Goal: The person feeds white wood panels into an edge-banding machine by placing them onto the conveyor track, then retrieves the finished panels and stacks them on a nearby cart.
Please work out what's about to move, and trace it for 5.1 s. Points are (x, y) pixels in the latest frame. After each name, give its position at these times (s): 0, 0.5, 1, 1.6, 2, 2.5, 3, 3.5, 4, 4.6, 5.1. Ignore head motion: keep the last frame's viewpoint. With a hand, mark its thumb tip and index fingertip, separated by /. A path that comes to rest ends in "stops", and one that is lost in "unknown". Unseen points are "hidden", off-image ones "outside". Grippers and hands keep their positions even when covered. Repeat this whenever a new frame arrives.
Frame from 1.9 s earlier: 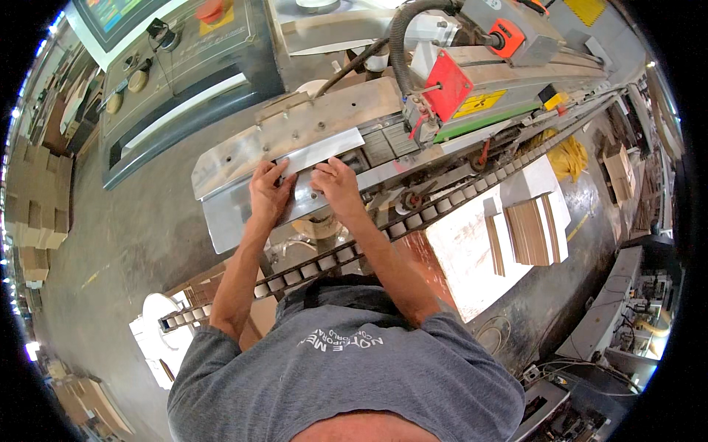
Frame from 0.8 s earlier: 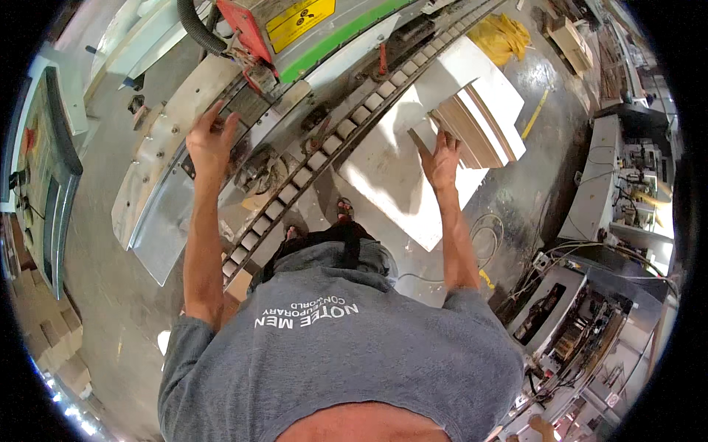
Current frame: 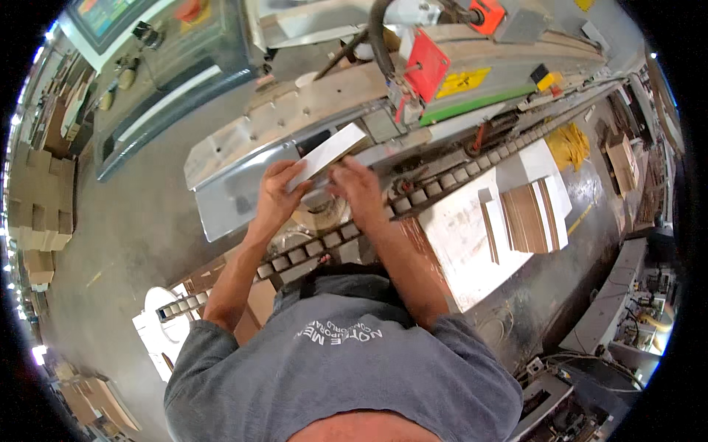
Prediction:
narrow white wood panel: (324, 156) (289, 145) (291, 145) (332, 126) (371, 112) hidden hidden hidden hidden hidden hidden
narrow white wood panel: (494, 231) (494, 231) (494, 231) (494, 231) (494, 231) (493, 217) (463, 207) (300, 146) (291, 146) (299, 143) (349, 120)
left hand: (310, 185)/(304, 163) (271, 172)/(263, 157) (270, 172)/(263, 157) (307, 153)/(303, 140) (356, 131)/(352, 120) (369, 127)/(363, 116) (402, 211)/(400, 180) (288, 169)/(284, 148) (271, 169)/(264, 156) (277, 168)/(271, 155) (322, 146)/(319, 133)
right hand: (339, 171)/(335, 161) (294, 163)/(306, 150) (294, 163)/(299, 157) (337, 138)/(345, 150) (383, 142)/(384, 129) (487, 222)/(506, 210) (469, 206)/(464, 202) (305, 167)/(314, 152) (293, 163)/(300, 154) (298, 163)/(303, 160) (348, 135)/(353, 141)

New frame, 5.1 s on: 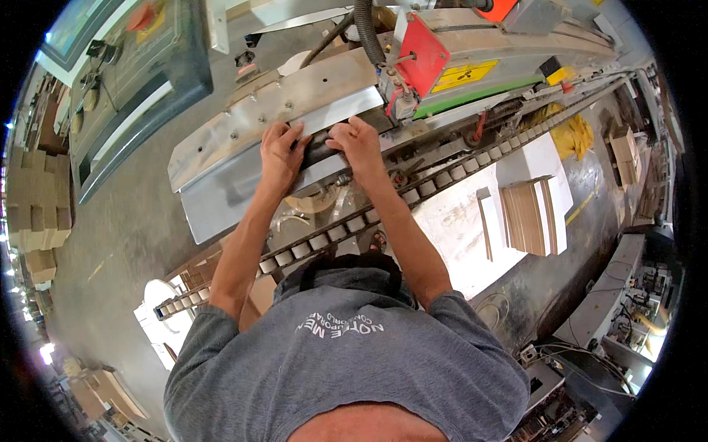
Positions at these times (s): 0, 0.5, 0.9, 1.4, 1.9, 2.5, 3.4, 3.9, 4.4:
narrow white wood panel: (334, 113) (369, 99) hidden hidden hidden hidden hidden hidden hidden
narrow white wood panel: (490, 227) (490, 227) (487, 214) (369, 164) (266, 146) (275, 142) (360, 103) hidden hidden
narrow white wood panel: hidden hidden hidden (489, 226) (489, 226) (489, 226) (489, 226) (485, 210) (404, 183)
left hand: (307, 140)/(303, 127) (364, 107)/(359, 93) (350, 139)/(345, 123) (348, 204)/(349, 175) (252, 170)/(245, 156) (254, 169)/(247, 157) (350, 119)/(345, 110) (332, 136)/(327, 120) (379, 223)/(378, 185)
right hand: (333, 128)/(339, 134) (457, 186)/(464, 171) (482, 218)/(498, 205) (396, 167)/(386, 156) (276, 160)/(290, 141) (274, 172)/(286, 149) (366, 127)/(368, 112) (481, 215)/(495, 205) (429, 185)/(423, 171)

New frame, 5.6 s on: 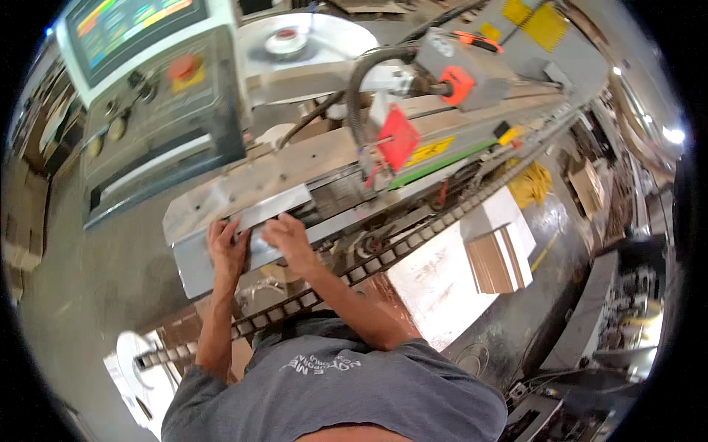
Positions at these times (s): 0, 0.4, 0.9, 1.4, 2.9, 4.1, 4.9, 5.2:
narrow white wood panel: (267, 209) (279, 204) (333, 183) hidden hidden hidden hidden hidden
narrow white wood panel: (520, 255) (520, 255) (520, 255) (520, 255) (276, 207) (342, 177) hidden hidden
narrow white wood panel: hidden hidden hidden hidden (517, 254) (517, 254) (520, 249) (430, 237)
left hand: (243, 233)/(237, 221) (258, 227)/(251, 214) (312, 201)/(306, 189) (341, 183)/(336, 171) (252, 233)/(244, 217) (324, 195)/(321, 186) (327, 210)/(321, 197) (377, 260)/(370, 226)
right hand: (267, 229)/(277, 235) (284, 217)/(291, 228) (331, 198)/(331, 189) (476, 235)/(487, 221) (276, 221)/(278, 224) (350, 198)/(347, 190) (515, 246)/(527, 236) (453, 227)/(450, 218)

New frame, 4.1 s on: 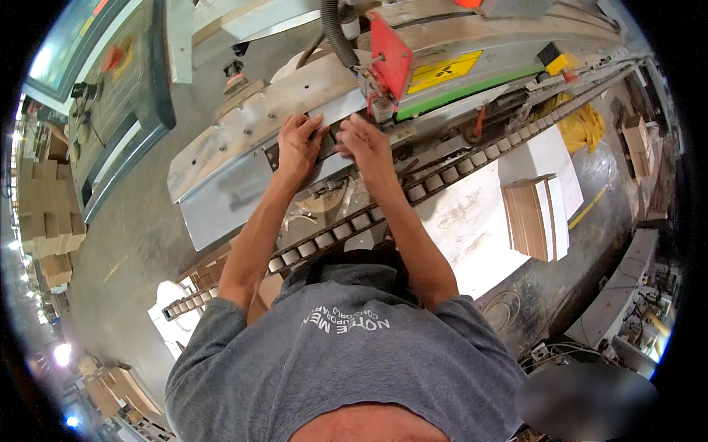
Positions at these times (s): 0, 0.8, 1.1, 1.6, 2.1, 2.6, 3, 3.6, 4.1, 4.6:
narrow white wood panel: (558, 217) (563, 208) (442, 187) (265, 158) (263, 152) (263, 151) (294, 131) (344, 103) hidden hidden
left hand: (325, 129)/(320, 120) (326, 147)/(319, 133) (375, 212)/(364, 169) (268, 175)/(257, 158) (252, 176)/(241, 163) (251, 175)/(241, 162) (274, 159)/(266, 146) (338, 123)/(330, 109) (451, 230)/(460, 212) (494, 189)/(500, 181)
right hand: (348, 133)/(347, 123) (557, 201)/(572, 192) (477, 174)/(476, 160) (280, 176)/(292, 155) (272, 169)/(288, 150) (269, 168)/(277, 166) (297, 147)/(307, 155) (343, 140)/(349, 121) (495, 253)/(502, 250) (505, 245)/(509, 241)

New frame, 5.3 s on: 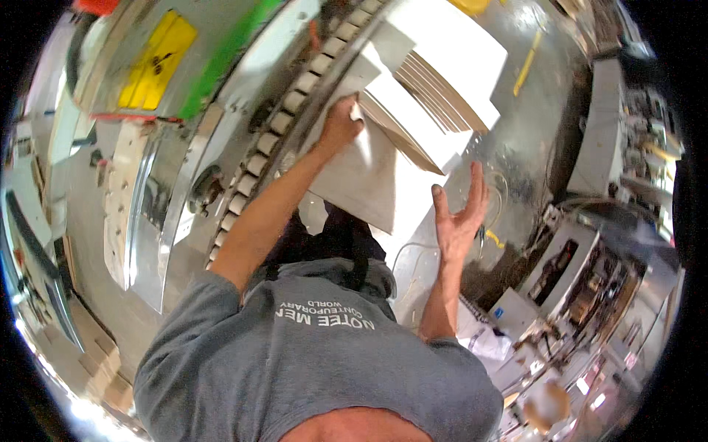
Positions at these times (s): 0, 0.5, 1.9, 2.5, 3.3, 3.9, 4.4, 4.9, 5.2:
stack of white wood panels: (404, 128) (390, 142) stops
narrow white wood panel: hidden (415, 110) (143, 208) (153, 156) hidden hidden hidden hidden hidden
narrow white wood panel: hidden hidden (394, 140) (394, 140) (397, 115) (256, 192) (136, 230) (134, 220) (135, 209)
left hand: (359, 122)/(358, 100) (335, 180)/(316, 141) (148, 238)/(140, 233) (159, 182)/(155, 176) (115, 260)/(68, 222) (141, 285)/(105, 252) (154, 236)/(139, 224) (147, 239)/(136, 234) (147, 226)/(138, 221)
right hand: (433, 185)/(472, 162) (418, 166)/(430, 139) (151, 228)/(152, 207) (161, 168)/(164, 171) (404, 120)/(425, 91) (296, 162)/(301, 138) (157, 224)/(162, 209) (148, 229)/(156, 197) (150, 215)/(154, 198)

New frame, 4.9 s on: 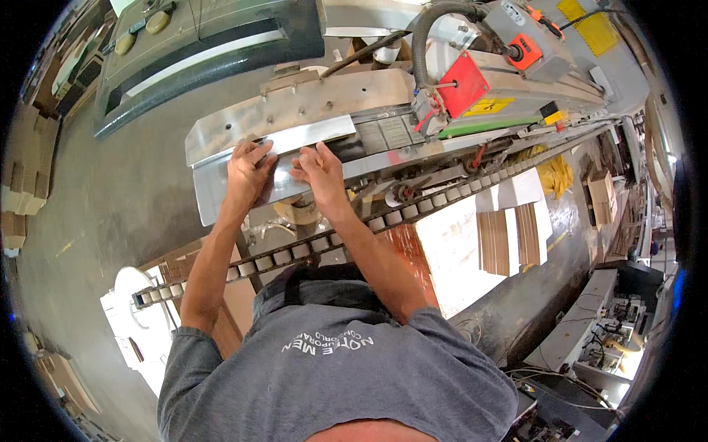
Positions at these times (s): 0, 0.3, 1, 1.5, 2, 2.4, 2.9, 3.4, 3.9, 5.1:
narrow white wood panel: (306, 135) (325, 131) (384, 117) hidden hidden hidden hidden hidden hidden hidden
narrow white wood panel: (512, 241) (512, 241) (512, 241) (512, 241) (498, 220) (334, 156) (296, 137) (301, 136) (354, 123) hidden
left hand: (272, 159)/(270, 144) (289, 151)/(288, 139) (362, 133)/(364, 124) (386, 134)/(385, 121) (411, 208)/(414, 173) (316, 184)/(315, 159) (267, 166)/(262, 147) (270, 160)/(266, 146) (318, 144)/(315, 133) (377, 165)/(379, 152)
right hand: (303, 155)/(316, 142) (320, 148)/(322, 141) (386, 143)/(388, 130) (498, 229)/(517, 217) (501, 217)/(500, 210) (344, 176)/(336, 166) (298, 155)/(300, 155) (300, 153)/(307, 159) (354, 136)/(356, 144) (500, 239)/(513, 232)

